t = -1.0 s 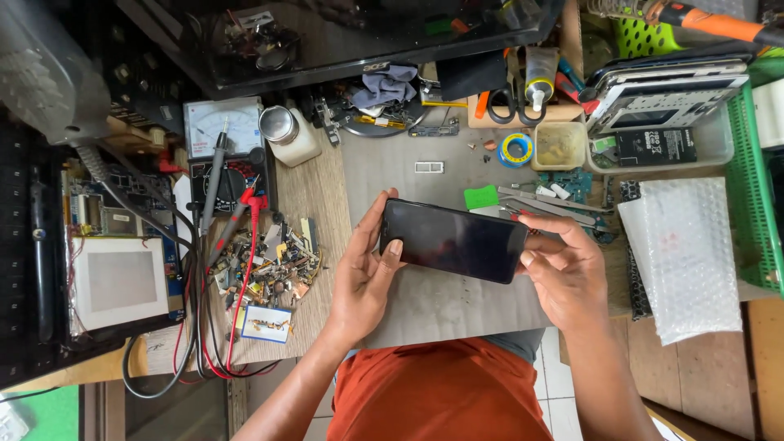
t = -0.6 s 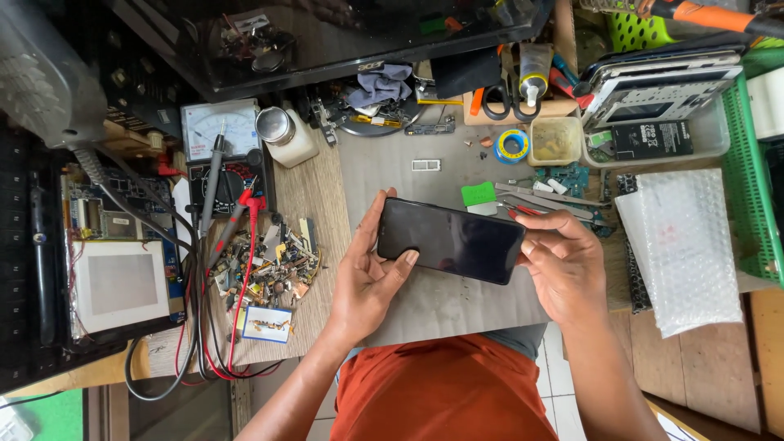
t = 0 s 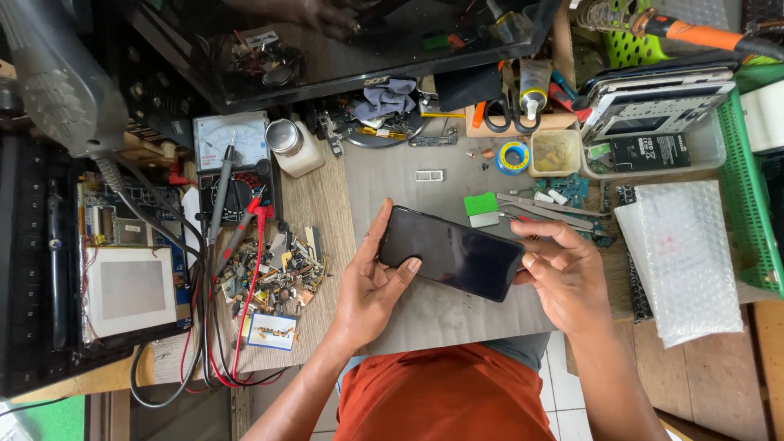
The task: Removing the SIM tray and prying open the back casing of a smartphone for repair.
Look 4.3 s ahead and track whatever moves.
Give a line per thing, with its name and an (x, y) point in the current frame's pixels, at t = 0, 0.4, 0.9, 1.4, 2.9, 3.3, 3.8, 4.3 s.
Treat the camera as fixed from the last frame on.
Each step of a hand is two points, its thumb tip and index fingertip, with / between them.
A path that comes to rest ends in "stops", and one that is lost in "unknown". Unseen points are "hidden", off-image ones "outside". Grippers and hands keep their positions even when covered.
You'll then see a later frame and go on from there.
black smartphone: (450, 252) (447, 255) (425, 239) (422, 243) (415, 260) (405, 264) (399, 262) (382, 267)
black phone back cover: hidden hidden hidden hidden (444, 251) (436, 253) (421, 258) (402, 264)
left hand: (407, 257)/(374, 201) (406, 254)/(373, 201) (423, 243)/(368, 198) (458, 256)/(364, 185) (439, 270)/(384, 186) (422, 278)/(381, 192) (409, 282)/(378, 194) (399, 273)/(374, 195)
right hand: (524, 259)/(518, 229) (522, 263)/(514, 244) (485, 274)/(475, 247) (483, 289)/(471, 264) (474, 282)/(454, 258) (472, 283)/(452, 254) (452, 296)/(441, 258) (396, 312)/(405, 256)

